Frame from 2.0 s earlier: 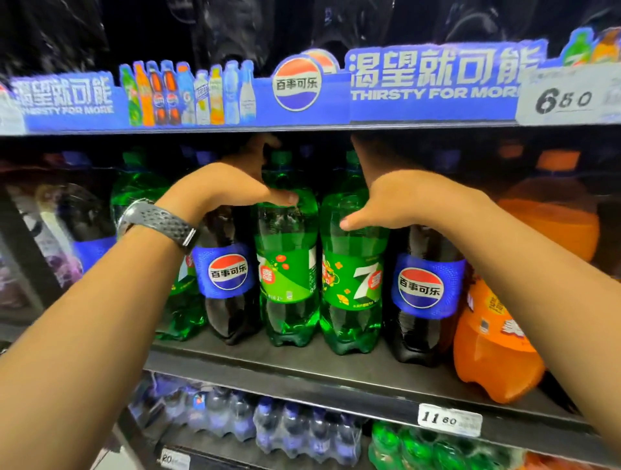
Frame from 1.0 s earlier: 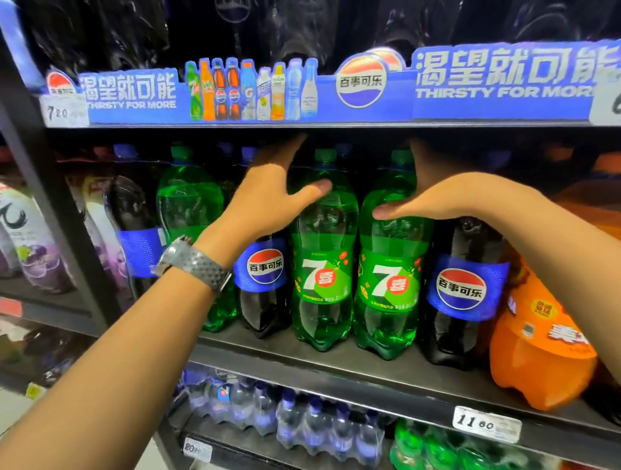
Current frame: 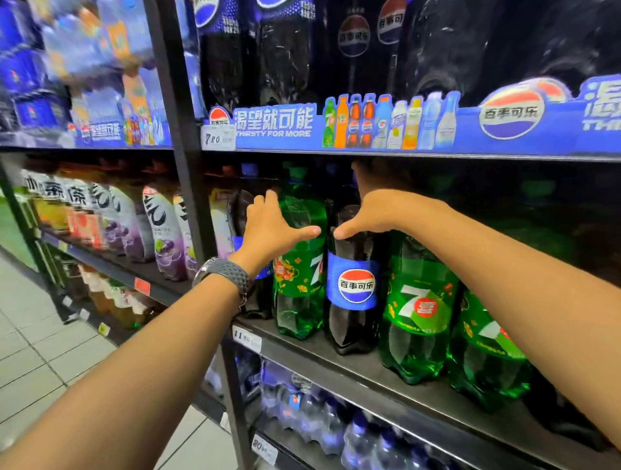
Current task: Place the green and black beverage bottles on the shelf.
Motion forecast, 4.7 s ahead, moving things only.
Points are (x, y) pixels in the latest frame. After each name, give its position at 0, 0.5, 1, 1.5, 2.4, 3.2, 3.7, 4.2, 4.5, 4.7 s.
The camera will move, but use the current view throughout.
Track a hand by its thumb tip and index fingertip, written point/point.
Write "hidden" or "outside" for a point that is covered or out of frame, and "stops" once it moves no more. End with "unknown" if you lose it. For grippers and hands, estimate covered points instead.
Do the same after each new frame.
black Pepsi bottle with blue label: (250, 254) (250, 254) (250, 254) (250, 254) (243, 239) (240, 245) (244, 247) (248, 248) (250, 243) (250, 243)
left hand: (320, 229)/(269, 193) (326, 221)/(281, 208) (322, 223)/(281, 210) (310, 226)/(283, 208) (254, 259)/(229, 234) (267, 287)/(227, 267) (268, 288)/(229, 273) (261, 284)/(231, 270) (306, 314)/(270, 277) (310, 314)/(274, 275)
right hand: (333, 236)/(353, 159) (341, 235)/(352, 160) (341, 235)/(353, 158) (340, 237)/(351, 159) (267, 207)/(283, 147) (214, 185)/(239, 158) (230, 200)/(254, 168) (237, 202)/(252, 166) (275, 213)/(288, 159) (273, 215)/(299, 173)

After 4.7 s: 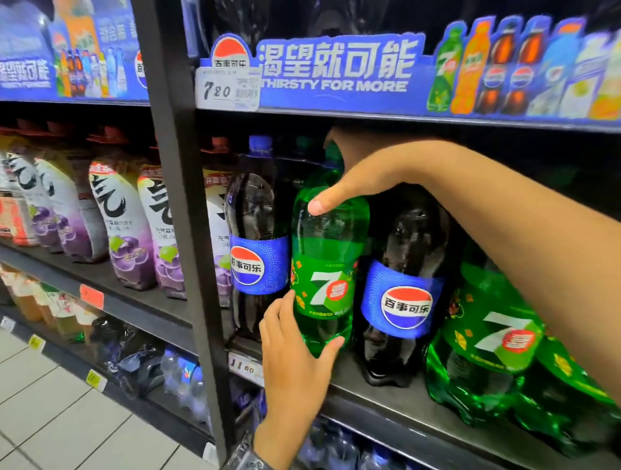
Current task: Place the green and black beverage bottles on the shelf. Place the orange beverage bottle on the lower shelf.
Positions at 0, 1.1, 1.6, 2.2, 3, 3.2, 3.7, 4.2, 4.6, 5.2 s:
left hand: (342, 340)/(293, 290) (417, 344)/(373, 275) (412, 345)/(371, 283) outside unknown
right hand: (307, 212)/(330, 153) (397, 223)/(410, 134) (437, 208)/(457, 144) unknown

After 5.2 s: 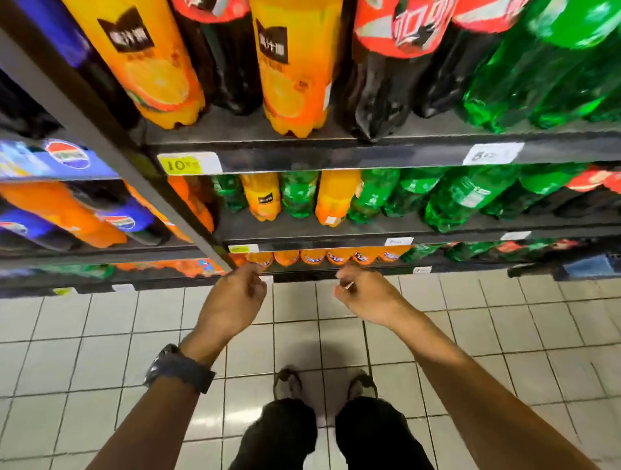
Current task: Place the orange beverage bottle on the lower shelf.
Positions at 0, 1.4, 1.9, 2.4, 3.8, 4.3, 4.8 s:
orange Fanta bottle: (286, 257) hidden hidden (292, 267) (315, 275) stops

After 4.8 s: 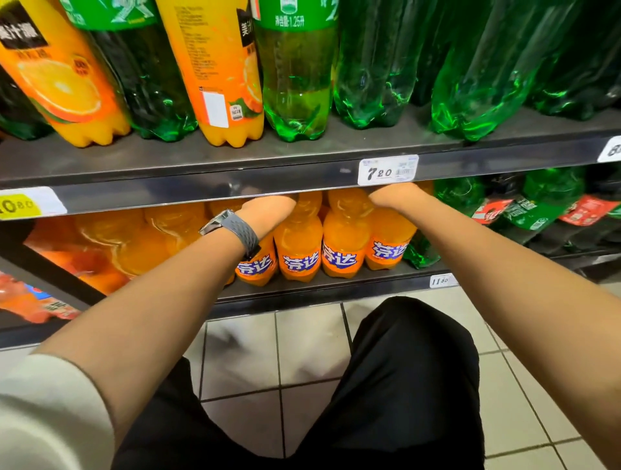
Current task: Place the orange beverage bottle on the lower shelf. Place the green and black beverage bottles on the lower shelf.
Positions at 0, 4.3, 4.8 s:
orange Fanta bottle: (255, 256) (216, 258) (216, 258)
orange Fanta bottle: (345, 240) (356, 233) (356, 233)
orange Fanta bottle: (390, 235) (447, 227) (447, 227)

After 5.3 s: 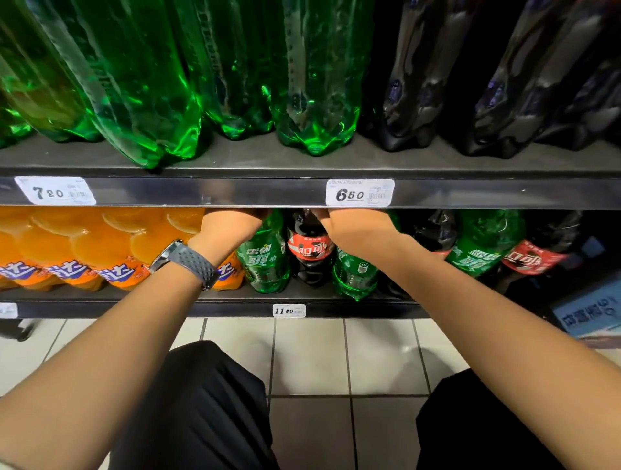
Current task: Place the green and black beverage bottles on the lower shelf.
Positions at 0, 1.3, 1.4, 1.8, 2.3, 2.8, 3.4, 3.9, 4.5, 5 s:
green Sprite bottle: (263, 252) (256, 240) stops
green Sprite bottle: (356, 268) (368, 256) (368, 257) (366, 256) (367, 256) (368, 261) (367, 233) stops
black Coca-Cola bottle with red label: (427, 242) (418, 254) (417, 255) (419, 254) (418, 255) (424, 256) stops
green Sprite bottle: (480, 247) (480, 247) (480, 247) (480, 247) (480, 247) (470, 259) (497, 252) (504, 258) stops
black Coca-Cola bottle with red label: (534, 256) (534, 256) (534, 256) (534, 256) (534, 256) (534, 256) (534, 256) (532, 258) (534, 256) (554, 258)
left hand: (249, 215)/(248, 233) (398, 220)/(368, 227) (402, 219)/(370, 225) (389, 216)/(359, 221) (394, 216)/(358, 215) (392, 218)/(379, 222) (498, 228)/(469, 213) (516, 229)/(489, 224) (509, 228)/(472, 225) (520, 225)/(475, 223)
right hand: (320, 222)/(320, 211) (421, 218)/(444, 243) (426, 223)/(439, 238) (414, 219)/(448, 243) (423, 225)/(457, 244) (453, 220)/(481, 238) (575, 267)/(582, 253) (553, 217)/(573, 234) (541, 222)/(559, 230) (553, 227)/(586, 246)

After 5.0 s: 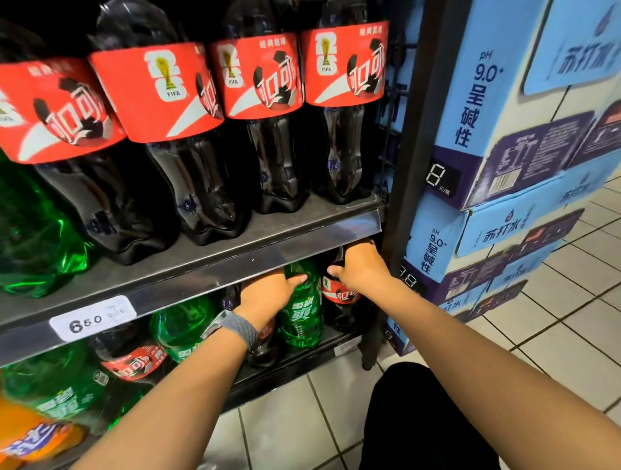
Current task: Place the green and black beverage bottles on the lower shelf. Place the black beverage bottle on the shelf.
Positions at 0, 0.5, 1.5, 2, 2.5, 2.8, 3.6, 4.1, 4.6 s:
green Sprite bottle: (301, 307) (294, 291) stops
black Coca-Cola bottle with red label: (344, 82) (344, 82) (342, 81) (343, 77) (344, 74) (345, 72) (347, 70) (347, 64) (347, 64)
black Coca-Cola bottle with red label: (262, 92) (262, 92) (260, 94) (260, 103) (262, 106) (264, 105) (268, 99) (273, 101) (267, 98)
left hand: (305, 272)/(280, 280) (345, 232)/(337, 222) outside outside outside outside outside (40, 1)/outside (52, 38)/outside
right hand: (328, 265)/(351, 273) (330, 172)/(339, 165) outside outside outside outside outside (257, 114)/outside (241, 96)/outside

